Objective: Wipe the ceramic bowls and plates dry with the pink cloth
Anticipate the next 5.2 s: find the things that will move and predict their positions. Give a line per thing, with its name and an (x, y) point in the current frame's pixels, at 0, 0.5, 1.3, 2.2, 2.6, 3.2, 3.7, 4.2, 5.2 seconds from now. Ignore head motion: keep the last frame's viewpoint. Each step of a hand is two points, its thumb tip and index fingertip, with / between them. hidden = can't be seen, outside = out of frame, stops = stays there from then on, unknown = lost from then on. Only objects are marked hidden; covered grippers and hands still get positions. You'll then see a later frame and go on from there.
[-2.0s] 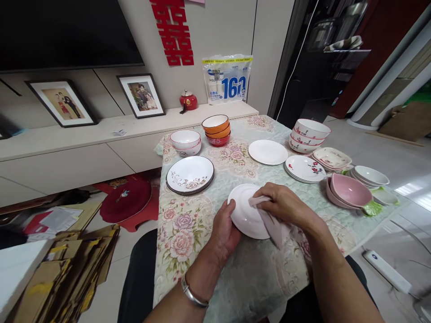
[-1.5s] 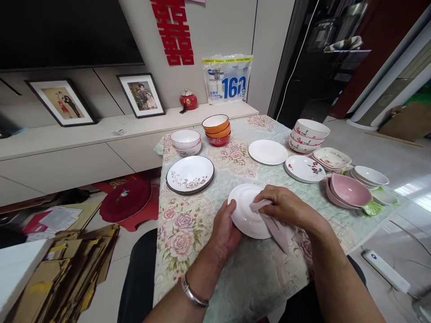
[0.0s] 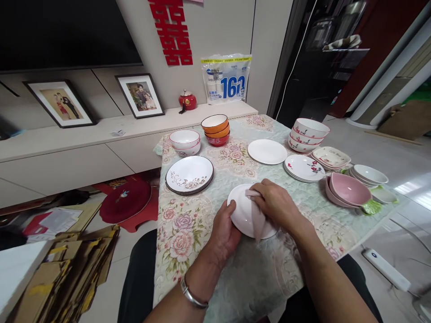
white floral plate with dark rim: (252, 211) (252, 211) (250, 209) (252, 211) (252, 210) (253, 209) (260, 213) (260, 211) (263, 216)
pink cloth: (258, 215) (255, 215) (254, 231) (268, 235) (258, 224) (266, 230) (244, 191) (232, 202) (238, 207)
left hand: (239, 199)/(239, 194) (239, 200)/(239, 194) (242, 202)/(241, 193) (234, 197)/(243, 193) (239, 199)/(240, 194) (252, 211)/(245, 191) (259, 217)/(251, 192) (259, 217)/(253, 203) (262, 226)/(256, 203)
right hand: (255, 196)/(253, 197) (252, 195)/(252, 196) (251, 206)/(250, 207) (254, 211)/(248, 211) (252, 198)/(248, 199) (255, 203)/(250, 204) (244, 189)/(238, 185) (232, 203)/(226, 201) (236, 199)/(233, 201)

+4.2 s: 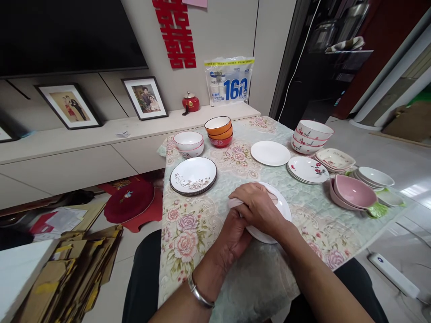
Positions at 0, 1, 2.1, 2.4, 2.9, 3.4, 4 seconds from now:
white floral plate with dark rim: (264, 213) (267, 217) (269, 219) (268, 219) (269, 220) (262, 213) (254, 206)
pink cloth: (236, 203) (242, 208) (251, 188) (237, 211) (240, 203) (265, 212) (264, 218)
left hand: (263, 218)/(257, 204) (266, 227)/(260, 204) (263, 220)/(257, 197) (264, 222)/(261, 206) (265, 223)/(259, 201) (256, 212)/(248, 191) (245, 202)/(241, 189)
right hand: (236, 204)/(230, 202) (240, 200)/(237, 202) (252, 186)/(248, 186) (237, 203)/(238, 209) (242, 196)/(240, 198) (254, 187)/(251, 183) (256, 193)/(250, 191)

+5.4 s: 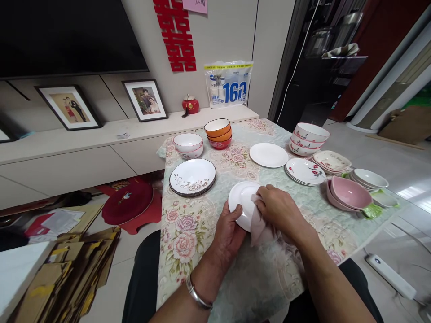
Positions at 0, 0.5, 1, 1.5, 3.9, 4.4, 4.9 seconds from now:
white floral plate with dark rim: (253, 207) (252, 207) (253, 206) (251, 203) (248, 200) stops
pink cloth: (260, 227) (257, 229) (267, 209) (279, 210) (282, 216) stops
left hand: (244, 203)/(238, 191) (245, 204)/(239, 191) (244, 204)/(236, 190) (240, 202)/(233, 188) (243, 212)/(236, 189) (243, 213)/(235, 188) unknown
right hand: (258, 199)/(259, 200) (255, 202)/(255, 203) (270, 187)/(271, 187) (274, 183)/(268, 182) unknown

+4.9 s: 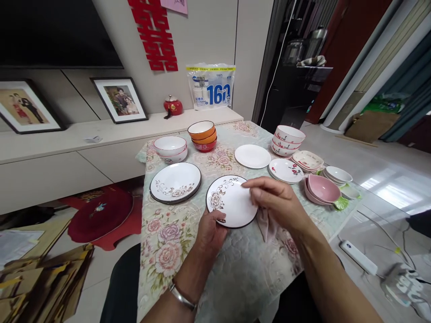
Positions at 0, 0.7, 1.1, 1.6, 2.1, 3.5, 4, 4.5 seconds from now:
white floral plate with dark rim: (236, 199) (237, 195) (248, 164) (250, 161) (250, 159) (252, 156) stops
right hand: (254, 195)/(245, 189) (253, 188)/(258, 192) (258, 171)/(261, 171) (258, 163)/(256, 166) (257, 165)/(256, 165) (253, 163)/(253, 166) unknown

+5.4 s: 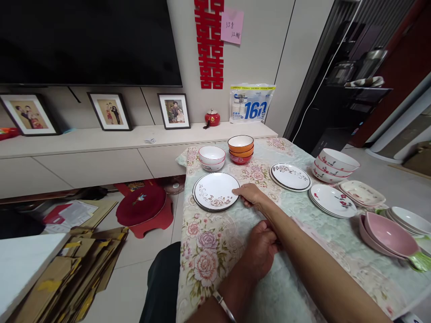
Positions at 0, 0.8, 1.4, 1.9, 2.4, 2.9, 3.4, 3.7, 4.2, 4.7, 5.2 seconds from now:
white floral plate with dark rim: (217, 190) (243, 197) (270, 208) (271, 213) (282, 221) (291, 229) (291, 230) (295, 233) (292, 232) (293, 235) (295, 237)
pink cloth: (313, 248) (313, 248) (313, 248) (307, 243) (285, 215) (287, 218) (288, 218) (272, 227) (283, 222) (283, 221) (290, 226)
left hand: (282, 238)/(282, 224) (287, 237)/(285, 227) (269, 221)/(265, 208) (274, 229)/(264, 208) (279, 235)/(264, 207) (282, 243)/(274, 215) (283, 246)/(271, 214) (284, 247)/(273, 214) (288, 245)/(270, 212) (282, 242)/(278, 218) (283, 242)/(280, 218)
right hand: (232, 191)/(240, 193) (258, 199)/(265, 201) unknown

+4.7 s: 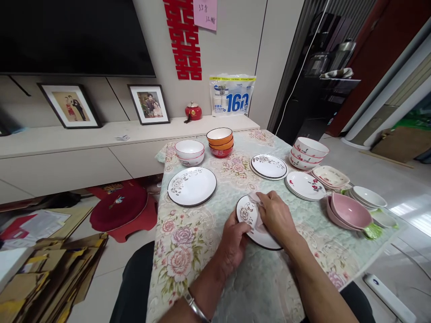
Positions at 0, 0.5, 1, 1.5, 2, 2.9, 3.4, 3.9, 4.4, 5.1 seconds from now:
pink cloth: (257, 209) (263, 214) (257, 217) (261, 216) (263, 212) (251, 228) (266, 221) (250, 226) (252, 216) (262, 211)
left hand: (254, 230)/(252, 207) (254, 229)/(253, 207) (256, 236)/(252, 206) (253, 239)/(256, 213) (258, 228)/(252, 204) (255, 236)/(254, 210) (251, 228)/(250, 206) (254, 237)/(253, 207) (254, 237)/(252, 206) (255, 232)/(247, 202)
right hand: (262, 204)/(255, 195) (266, 204)/(261, 193) (260, 206)/(253, 195) (263, 205)/(256, 195) (268, 202)/(262, 192) (248, 213)/(239, 206) (264, 203)/(261, 199) (250, 211)/(241, 205) (256, 205)/(250, 196) (270, 201)/(266, 195)

